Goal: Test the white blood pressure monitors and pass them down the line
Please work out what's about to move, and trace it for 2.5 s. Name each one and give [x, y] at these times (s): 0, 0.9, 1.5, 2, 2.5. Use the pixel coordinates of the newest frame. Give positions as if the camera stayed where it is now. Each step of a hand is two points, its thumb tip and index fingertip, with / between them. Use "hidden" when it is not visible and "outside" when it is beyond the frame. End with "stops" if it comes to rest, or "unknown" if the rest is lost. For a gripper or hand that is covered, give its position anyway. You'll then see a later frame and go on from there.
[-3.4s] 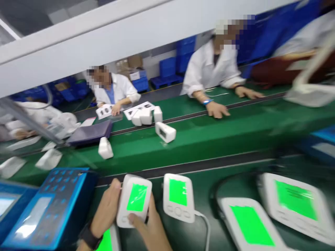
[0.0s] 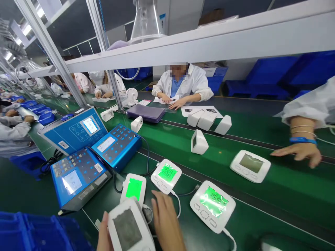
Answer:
white blood pressure monitor: [130, 227] [119, 206] [123, 216] [135, 202] [133, 205]
white power cable: [149, 213] [142, 226] [138, 238] [132, 239] [126, 240]
left hand: [106, 206]/[121, 202] [108, 190]/[117, 188] [116, 195]/[123, 194] [125, 188]/[124, 183] [117, 180]/[118, 194]
right hand: [155, 198]/[152, 191] [143, 209]/[137, 219] [136, 230]/[131, 225] [130, 225]/[136, 198] [129, 218]/[134, 202]

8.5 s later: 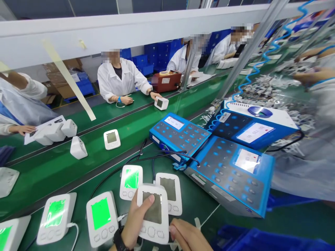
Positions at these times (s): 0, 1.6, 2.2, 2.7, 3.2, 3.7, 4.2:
white blood pressure monitor: [170, 192] hidden hidden [170, 196] [92, 147] [111, 129] [111, 129]
white blood pressure monitor: [153, 212] [175, 198] [178, 198] [177, 200] [176, 201] [173, 195] [173, 198]
white blood pressure monitor: [79, 147] [79, 147] [79, 147] [79, 147] [79, 147] [128, 125] [91, 193]
white power cable: [172, 234] [197, 210] stops
left hand: [155, 193]/[152, 189] [159, 174]/[159, 183] [165, 177]/[167, 182] [170, 210]/[166, 174] [95, 152]/[95, 137] [118, 127]/[122, 128] [85, 187]/[88, 180]
right hand: [170, 223]/[168, 233] [174, 207]/[175, 191] [177, 207]/[175, 190] unknown

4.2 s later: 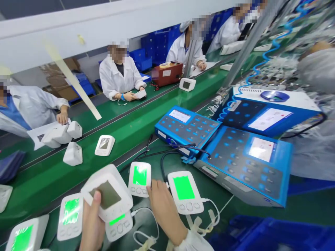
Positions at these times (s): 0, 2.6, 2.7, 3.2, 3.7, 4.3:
white blood pressure monitor: [140, 178] hidden hidden hidden [138, 197] [99, 152]
white blood pressure monitor: [107, 193] [136, 181] [136, 181] [137, 186] [144, 179] [140, 179]
left hand: [97, 187]/[98, 180] [123, 166]/[126, 176] [124, 168]/[127, 176] [129, 179]/[130, 173] [140, 185]/[138, 173] [100, 146]/[89, 145]
right hand: [149, 187]/[147, 188] [140, 194]/[142, 186] [141, 195]/[143, 184] [141, 200]/[144, 185] [150, 189]/[146, 181] [142, 187]/[149, 174]

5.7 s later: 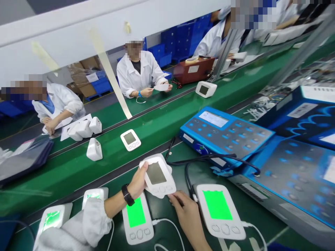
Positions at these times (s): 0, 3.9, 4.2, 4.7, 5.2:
white blood pressure monitor: [158, 175] [159, 183] [161, 183] [163, 180] [163, 180]
white blood pressure monitor: [94, 149] [94, 149] [94, 149] [94, 149] [149, 122]
white blood pressure monitor: hidden [107, 234] [114, 176] [135, 131] [138, 132]
left hand: [146, 161]/[154, 163] [98, 216]/[106, 208] [113, 183]/[126, 161] [132, 132]/[138, 130] [140, 137]/[143, 129]
right hand: [172, 195]/[168, 199] [163, 190]/[175, 170] [164, 190]/[175, 170] stops

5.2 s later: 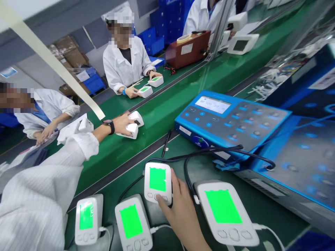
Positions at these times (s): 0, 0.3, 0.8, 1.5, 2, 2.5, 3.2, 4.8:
white blood pressure monitor: [136, 119] [116, 145] [115, 161] [111, 182] stops
white blood pressure monitor: [129, 130] [108, 175] [106, 189] [79, 246] outside outside [146, 231] [144, 231]
white blood pressure monitor: [133, 224] [133, 224] [133, 224] [133, 224] [133, 224] [133, 224] hidden [113, 137]
white power cable: [163, 227] [163, 227] [163, 227] [162, 246] outside outside outside hidden
left hand: [132, 136]/[134, 127] [110, 186]/[110, 162] [113, 198]/[112, 180] [65, 241]/[75, 216] [97, 249]/[107, 234] outside/[125, 232] [116, 221]/[127, 215] [109, 134]/[106, 126]
right hand: [163, 192]/[171, 168] [162, 192]/[170, 169] [160, 233]/[151, 222] [146, 248]/outside outside outside/[154, 231] [145, 248]/[152, 213] [152, 245]/[151, 210]

